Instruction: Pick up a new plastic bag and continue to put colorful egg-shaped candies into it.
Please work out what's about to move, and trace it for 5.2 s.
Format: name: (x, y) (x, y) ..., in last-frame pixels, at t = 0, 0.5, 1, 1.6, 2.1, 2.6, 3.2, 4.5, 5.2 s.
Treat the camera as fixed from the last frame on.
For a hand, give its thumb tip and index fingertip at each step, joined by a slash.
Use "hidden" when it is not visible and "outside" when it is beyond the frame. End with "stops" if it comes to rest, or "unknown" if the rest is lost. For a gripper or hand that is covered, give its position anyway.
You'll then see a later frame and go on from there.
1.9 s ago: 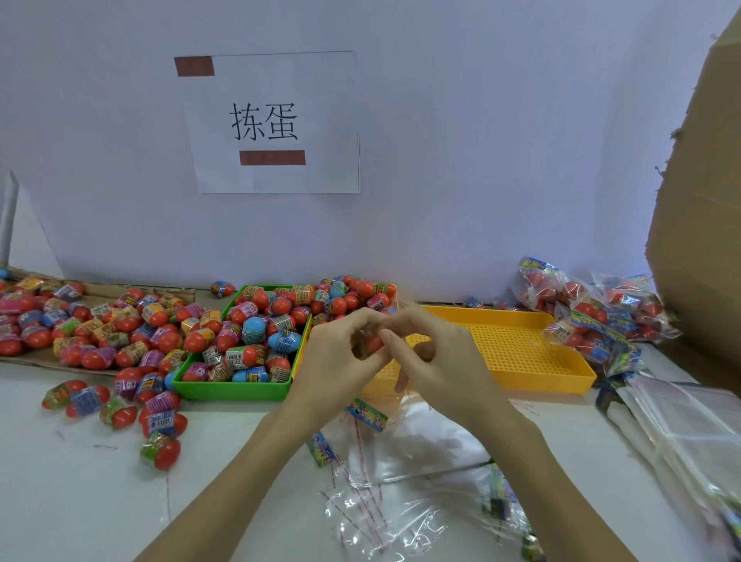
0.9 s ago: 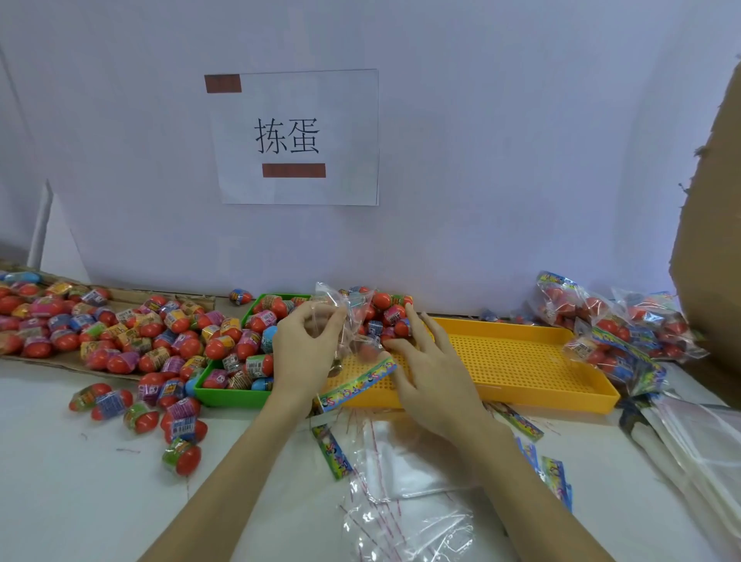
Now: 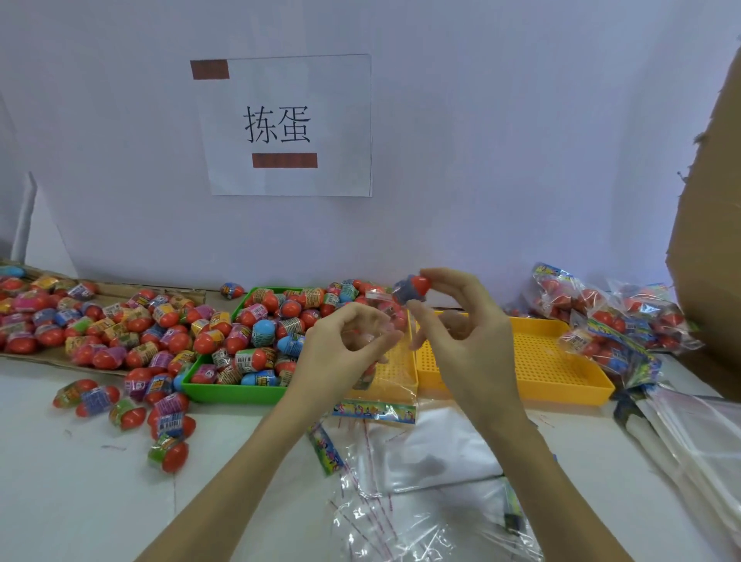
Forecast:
clear plastic bag with colorful header: (380, 362) (386, 374) (385, 386) (318, 334) (335, 344) (368, 366) (379, 385) (364, 394) (394, 384)
red egg candy with green wrapper: (365, 374) hidden hidden (302, 352) (320, 358) (348, 378) (367, 397) (349, 396) (378, 395)
red egg candy with blue wrapper: (411, 289) (388, 332) (385, 383) (323, 339) (345, 352) (374, 376) (393, 393) (375, 400) (404, 394)
red egg candy with blue wrapper: hidden hidden hidden hidden hidden (413, 290) (395, 326) (373, 363) (411, 298)
left hand: (400, 332)/(389, 322) (405, 336)/(396, 319) (396, 351)/(401, 334) (314, 288)/(314, 302) (343, 304)/(338, 303) (390, 331)/(376, 318) (383, 317)/(389, 320) (366, 316)/(379, 317) (388, 330)/(393, 337)
right hand: (415, 301)/(429, 274) (404, 327)/(396, 317) (383, 339)/(388, 344) (408, 344)/(390, 337) (371, 350)/(363, 333) (429, 288)/(417, 286) (403, 323)/(397, 313) (368, 361)/(372, 346) (408, 311)/(419, 287)

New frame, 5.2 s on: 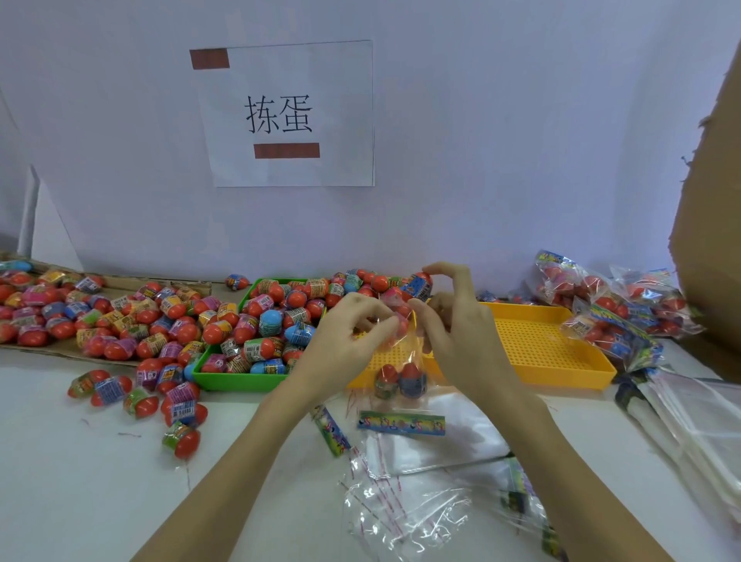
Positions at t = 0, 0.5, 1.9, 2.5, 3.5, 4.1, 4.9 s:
clear plastic bag with colorful header: (401, 371) (386, 371) (345, 332) (389, 363) (398, 346) stops
red egg candy with green wrapper: (386, 381) (374, 371) hidden (375, 372) hidden hidden hidden
red egg candy with blue wrapper: (411, 380) (398, 381) (357, 346) (402, 375) (413, 359) (406, 361) (398, 363)
red egg candy with blue wrapper: (417, 286) (399, 312) hidden (395, 353) hidden hidden hidden
red egg candy with pink wrapper: hidden hidden hidden (426, 272) (399, 322) stops
left hand: (395, 318)/(399, 325) (392, 313)/(395, 314) (357, 295)/(335, 267) (415, 321)/(404, 300) (416, 345)/(405, 280) (402, 349)/(395, 288) (416, 329)/(382, 270)
right hand: (414, 299)/(425, 275) (413, 308)/(403, 297) (379, 344)/(374, 344) (437, 268)/(426, 267) (417, 306)/(404, 284) (399, 323)/(413, 309) (418, 298)/(428, 290)

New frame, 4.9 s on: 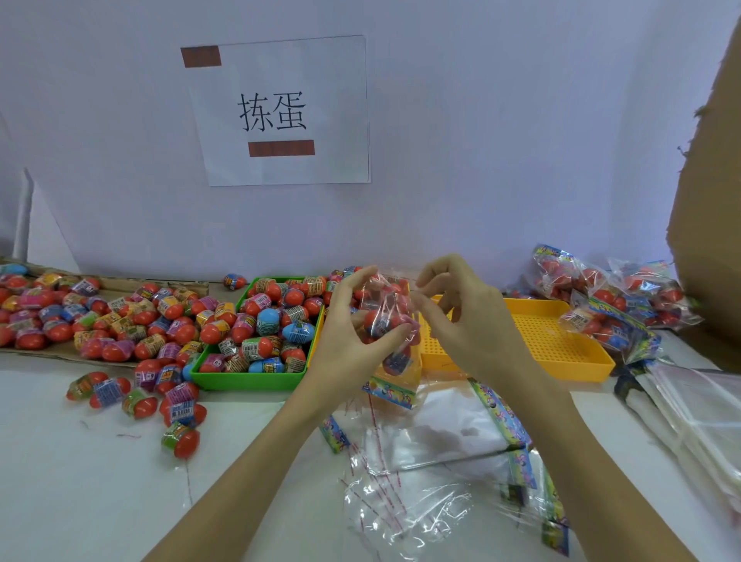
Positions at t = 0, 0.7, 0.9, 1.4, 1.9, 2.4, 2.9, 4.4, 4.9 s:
clear plastic bag with colorful header: (391, 340) (384, 331) (386, 338) (396, 359) (397, 374) (396, 374) (393, 382) (384, 351) (421, 366)
red egg candy with green wrapper: hidden (367, 350) (369, 354) (380, 377) (382, 386) (379, 386) hidden (366, 370) (409, 386)
red egg candy with blue wrapper: (396, 359) (393, 349) (395, 355) (407, 379) (410, 391) (407, 395) (403, 398) (392, 371) (435, 383)
red egg candy with blue wrapper: hidden (372, 324) (376, 330) (388, 350) (394, 361) (394, 363) (390, 367) (374, 342) (404, 358)
red egg candy with pink wrapper: (394, 319) (393, 314) (399, 322) (414, 347) (417, 361) (420, 364) (416, 369) (400, 339) (429, 348)
left hand: (413, 325)/(378, 267) (371, 293)/(363, 267) (379, 302)/(369, 271) (387, 310)/(388, 303) (393, 314)/(403, 308) (401, 314)/(407, 299) (397, 319)/(407, 307) (374, 298)/(373, 291) unknown
right hand: (415, 294)/(425, 286) (402, 324)/(403, 337) (411, 296)/(404, 298) (426, 286)/(433, 274) (400, 307)/(399, 296) (405, 308)/(406, 299) (409, 310)/(409, 308) (420, 303)/(417, 312) (437, 309)/(436, 317)

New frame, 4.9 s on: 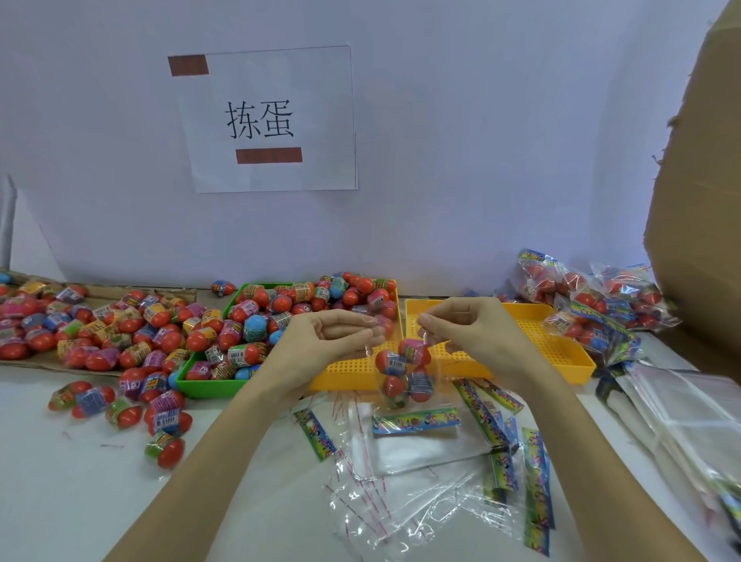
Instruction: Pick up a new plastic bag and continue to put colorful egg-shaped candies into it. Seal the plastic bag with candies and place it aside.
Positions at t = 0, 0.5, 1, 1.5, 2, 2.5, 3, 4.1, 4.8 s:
clear plastic bag with colorful header: (406, 371) (394, 376) (403, 374) (398, 378) (396, 379) (401, 363) (413, 361) (394, 337) (387, 327)
red egg candy with green wrapper: (395, 390) (378, 391) (388, 387) (384, 388) (381, 386) (386, 373) (401, 376) (379, 351) (373, 336)
red egg candy with blue wrapper: (420, 387) (403, 395) (414, 385) (409, 388) (406, 388) (412, 373) (426, 369) (407, 348) (398, 336)
red egg candy with blue wrapper: (390, 363) (381, 363) (390, 358) (386, 362) (384, 359) (389, 345) (395, 350) (379, 324) (375, 311)
red egg candy with pink wrapper: (415, 352) (408, 360) (417, 353) (414, 358) (412, 357) (416, 341) (420, 338) (407, 318) (404, 309)
right hand: (422, 314)/(421, 322) (429, 335)/(423, 330) (435, 327)/(428, 323) (436, 330)/(425, 329) (443, 325)/(423, 335) (425, 326)/(427, 320) (425, 314)/(423, 303) (415, 297)/(416, 305) (420, 290)/(407, 296)

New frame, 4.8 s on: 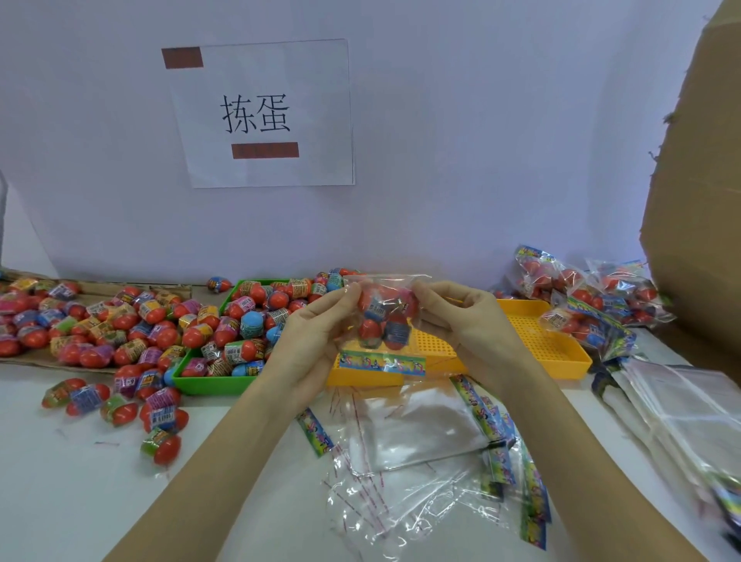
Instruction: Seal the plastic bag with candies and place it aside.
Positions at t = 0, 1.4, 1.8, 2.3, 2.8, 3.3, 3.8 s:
clear plastic bag with colorful header: (384, 323) (365, 328) (345, 309) (363, 301) (375, 298) (541, 256) (653, 327)
red egg candy with green wrapper: (370, 333) (351, 341) hidden hidden hidden hidden hidden
red egg candy with blue wrapper: (396, 333) (378, 348) hidden hidden hidden hidden hidden
red egg candy with pink wrapper: (402, 305) (393, 327) hidden hidden hidden hidden hidden
left hand: (358, 292)/(371, 288) (350, 294)/(347, 295) (320, 278)/(318, 279) (362, 310)/(355, 292) (351, 298)/(361, 278) (413, 372)/(414, 359) (430, 418)/(442, 407)
right hand: (418, 286)/(405, 292) (407, 302)/(391, 331) (385, 315)/(373, 346) (403, 313)/(394, 336) (419, 289)/(392, 313) (555, 258)/(528, 263) (482, 270)/(467, 290)

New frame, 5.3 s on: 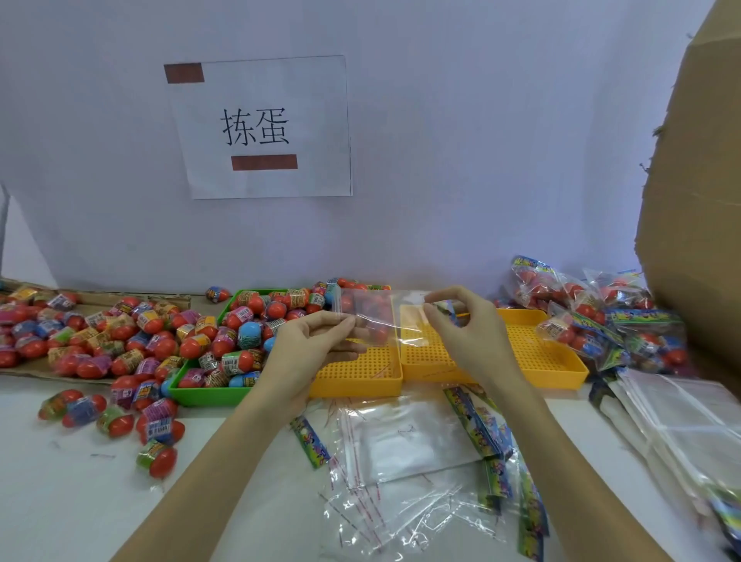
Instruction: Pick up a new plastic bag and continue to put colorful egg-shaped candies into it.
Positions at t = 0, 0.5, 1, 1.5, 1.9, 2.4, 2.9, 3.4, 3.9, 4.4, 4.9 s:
clear plastic bag with colorful header: (399, 317) (372, 324) (390, 332) (376, 341) (380, 352) (363, 344) (377, 340) (374, 351) (364, 373) (321, 330) (331, 337)
red egg candy with pink wrapper: hidden hidden hidden hidden hidden hidden hidden hidden hidden (374, 329) (391, 315)
left hand: (351, 323)/(359, 320) (364, 318)/(363, 321) (376, 317)/(348, 285) (367, 324)/(361, 309) (370, 323)/(369, 320) (370, 340)/(384, 354) (387, 336)/(390, 310) (399, 352)/(397, 319) (388, 360)/(384, 343) (323, 315)/(320, 311) (338, 323)/(337, 321)
right hand: (427, 303)/(427, 299) (357, 350)/(363, 306) (402, 303)/(393, 307) (411, 289)/(399, 293) (401, 289)/(385, 315) (389, 310)/(395, 324) (394, 299)/(410, 307) (397, 307)/(400, 319) (396, 297)/(381, 320) (365, 339)/(362, 339) (385, 319)/(385, 304)

